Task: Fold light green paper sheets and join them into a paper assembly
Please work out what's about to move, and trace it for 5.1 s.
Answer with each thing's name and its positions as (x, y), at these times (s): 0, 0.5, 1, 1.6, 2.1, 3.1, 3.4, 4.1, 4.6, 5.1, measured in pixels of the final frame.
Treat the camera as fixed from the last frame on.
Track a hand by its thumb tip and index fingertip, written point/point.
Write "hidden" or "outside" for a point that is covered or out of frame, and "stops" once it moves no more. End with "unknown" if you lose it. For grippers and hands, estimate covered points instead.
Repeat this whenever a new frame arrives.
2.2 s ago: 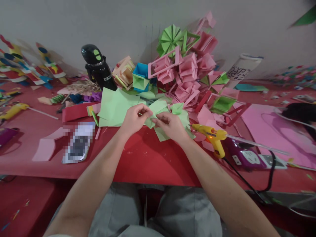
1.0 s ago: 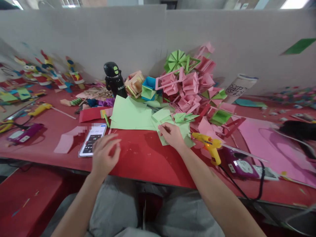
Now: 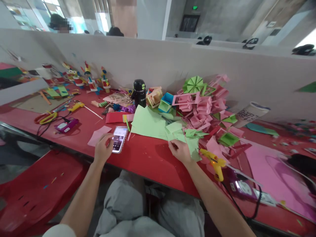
light green paper sheet: (150, 124) (149, 123) (159, 115) (174, 142) (173, 143) (174, 146) (173, 146) (173, 147) (175, 131) (170, 140)
left hand: (112, 139)/(115, 137) (134, 124)/(132, 122) (144, 129)/(142, 129) (161, 147)/(159, 148) (158, 147)/(153, 149) (162, 146)/(163, 143) (159, 143)/(161, 134) (163, 142)/(160, 131) (164, 129)/(160, 122) (170, 138)/(168, 135)
right hand: (169, 143)/(170, 146) (168, 146)/(169, 152) (170, 143)/(168, 139) (178, 147)/(176, 147) (180, 147)/(185, 155) (181, 149)/(182, 155) (182, 150)/(183, 151) (186, 149)/(183, 145) (180, 136)/(183, 132) (174, 139)/(174, 133)

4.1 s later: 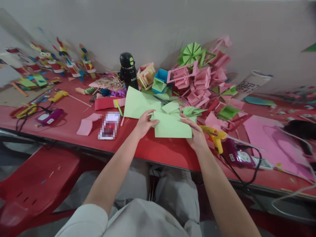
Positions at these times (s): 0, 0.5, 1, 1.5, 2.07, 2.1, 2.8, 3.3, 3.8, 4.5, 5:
light green paper sheet: (171, 126) (172, 109) (167, 119) (164, 116) (164, 117) (165, 117) (167, 115) (165, 114) (159, 117) (165, 121) (163, 123)
left hand: (159, 121)/(156, 112) (159, 108)/(155, 102) (167, 117)/(165, 115) (163, 112)/(161, 106) (163, 114)/(160, 105) (163, 114)/(160, 105) (163, 111)/(162, 104) (160, 107)/(161, 103) (151, 97)/(162, 105) (160, 112)/(161, 106) (160, 113)/(162, 106)
right hand: (185, 125)/(182, 122) (178, 112)/(180, 109) (171, 117)/(171, 111) (172, 114)/(174, 109) (171, 115)/(174, 110) (171, 114)/(174, 110) (173, 112)/(176, 110) (175, 112)/(176, 114) (176, 112)/(177, 114) (180, 110)/(178, 110) (169, 118)/(166, 109)

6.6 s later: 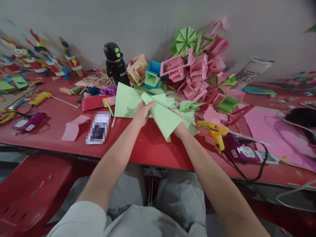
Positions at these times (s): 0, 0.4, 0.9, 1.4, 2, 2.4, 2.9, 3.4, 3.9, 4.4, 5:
light green paper sheet: (164, 117) (156, 117) (159, 120) (159, 120) (156, 120) (156, 119) (156, 118) (156, 118) (158, 121) (160, 119) (162, 119)
left hand: (156, 102)/(153, 99) (147, 99)/(144, 99) (151, 98)/(150, 101) (153, 99)/(155, 102) (150, 98)/(155, 99) (149, 98)/(155, 98) (147, 100)/(151, 95) (143, 106)/(142, 99) (144, 108)/(141, 103) (151, 100)/(148, 96) (157, 104)/(149, 99)
right hand: (165, 112)/(162, 110) (170, 107)/(163, 111) (164, 111)/(167, 114) (165, 111)/(169, 112) (162, 113)/(163, 114) (161, 114)/(161, 108) (162, 113)/(162, 111) (163, 114)/(164, 111) (162, 114)/(165, 113) (165, 112)/(168, 106) (167, 110)/(169, 109)

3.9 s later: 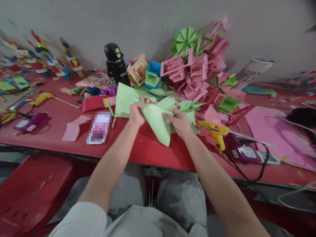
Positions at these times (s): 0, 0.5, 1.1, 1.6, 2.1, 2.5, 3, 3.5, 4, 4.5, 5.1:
light green paper sheet: (158, 121) (161, 119) stops
left hand: (144, 108)/(142, 103) (152, 101)/(149, 96) (158, 104)/(150, 99) (159, 103)/(152, 100) (158, 103)/(152, 101) (159, 103)/(153, 100) (159, 103)/(153, 101) (158, 104)/(152, 101) (158, 103)/(153, 101) (158, 103)/(152, 101) (144, 96)/(142, 97)
right hand: (162, 114)/(165, 113) (165, 112)/(168, 107) (168, 110)/(169, 109) (167, 110)/(168, 112) (167, 110)/(167, 112) (167, 110)/(168, 112) (167, 109)/(169, 108) (166, 110)/(169, 108) (169, 109)/(169, 110) (169, 109)/(168, 108) (168, 109)/(168, 107)

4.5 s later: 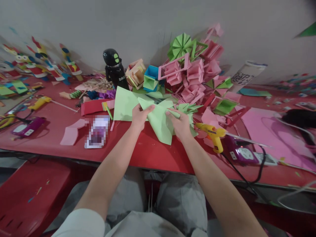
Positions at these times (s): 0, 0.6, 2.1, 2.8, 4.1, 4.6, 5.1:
left hand: (156, 106)/(150, 104) (142, 100)/(140, 100) (151, 105)/(145, 103) (153, 105)/(147, 103) (153, 105)/(146, 103) (150, 102)/(145, 103) (140, 99)/(139, 99)

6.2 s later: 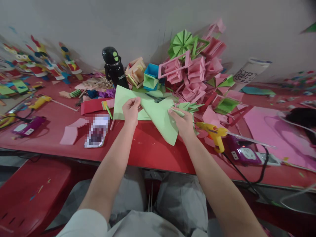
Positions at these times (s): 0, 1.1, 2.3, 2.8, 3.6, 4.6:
light green paper sheet: (162, 118) (163, 118) (165, 116) (167, 115) (169, 111) (173, 109)
left hand: (140, 96)/(139, 102) (149, 99)/(141, 107) (158, 104)/(150, 114) (161, 107)/(153, 115) (166, 114)/(159, 120) (169, 122)/(164, 122)
right hand: (168, 109)/(169, 109) (169, 109)/(169, 108) (175, 107)/(175, 105) (177, 106)/(177, 105) (180, 105)/(180, 104) (185, 104)/(185, 103)

